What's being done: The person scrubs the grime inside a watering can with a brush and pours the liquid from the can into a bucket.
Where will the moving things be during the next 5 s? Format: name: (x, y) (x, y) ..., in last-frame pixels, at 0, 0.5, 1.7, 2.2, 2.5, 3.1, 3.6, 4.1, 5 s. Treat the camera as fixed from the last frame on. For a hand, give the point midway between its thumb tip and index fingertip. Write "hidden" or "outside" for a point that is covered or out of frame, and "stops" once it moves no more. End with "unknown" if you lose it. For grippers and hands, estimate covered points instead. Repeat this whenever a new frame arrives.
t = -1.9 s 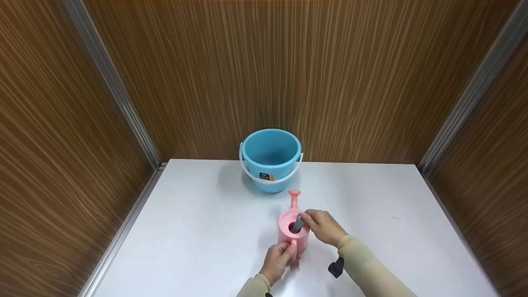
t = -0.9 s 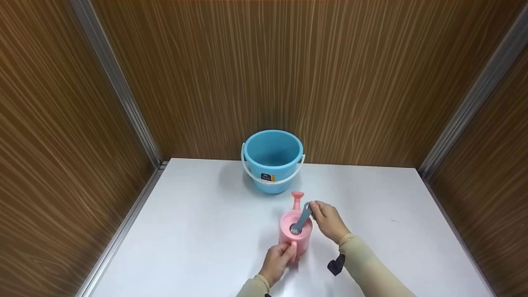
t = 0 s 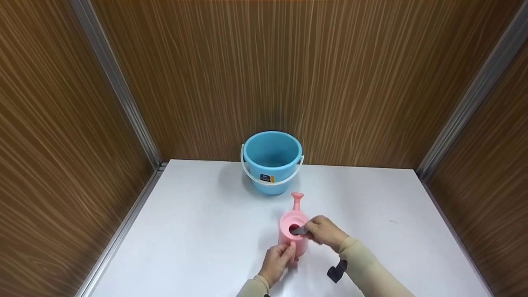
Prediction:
right hand: (308, 228) (306, 227) (306, 220) (309, 223) (308, 227) (306, 225) (320, 226) (308, 223) (306, 222)

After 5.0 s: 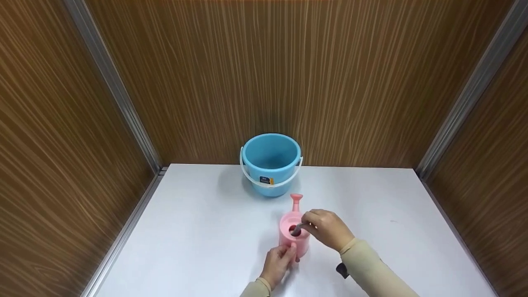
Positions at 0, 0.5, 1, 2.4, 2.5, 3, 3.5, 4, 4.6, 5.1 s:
gray-blue scrub brush: (298, 229) (301, 223) (301, 222) (301, 219) (301, 219) (305, 213) (336, 212) (403, 222) (441, 233) (444, 236)
right hand: (306, 223) (309, 211) (313, 210) (313, 204) (314, 203) (321, 200) (368, 205) (438, 226) (474, 242) (473, 243)

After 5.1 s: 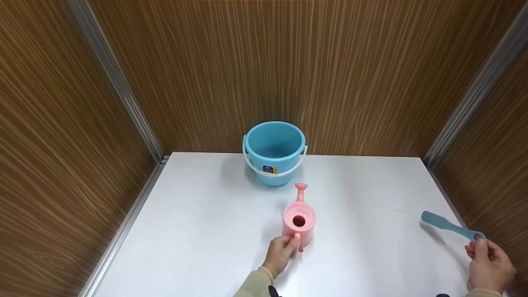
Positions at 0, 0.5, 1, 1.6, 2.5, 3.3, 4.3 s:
gray-blue scrub brush: (452, 227) (429, 229) (420, 239) stops
right hand: (482, 234) (444, 241) (420, 261) (420, 261) (421, 262) (400, 245) (321, 205)

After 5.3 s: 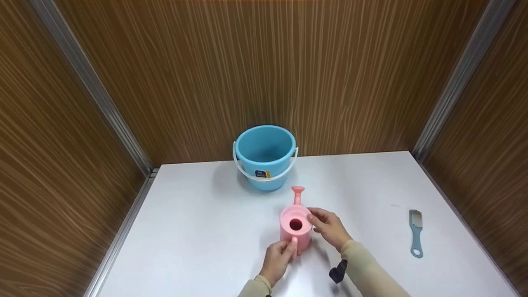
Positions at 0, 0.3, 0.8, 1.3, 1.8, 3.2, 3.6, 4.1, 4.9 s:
pink watering can: (295, 228) (292, 227) (281, 226) (270, 227) (258, 229) (239, 234) stops
left hand: (299, 244) (296, 244) (285, 243) (274, 244) (262, 247) (243, 253) (243, 252) (240, 250) (220, 216)
right hand: (310, 210) (306, 209) (295, 209) (283, 209) (270, 211) (251, 215) (250, 215) (258, 211) (288, 181)

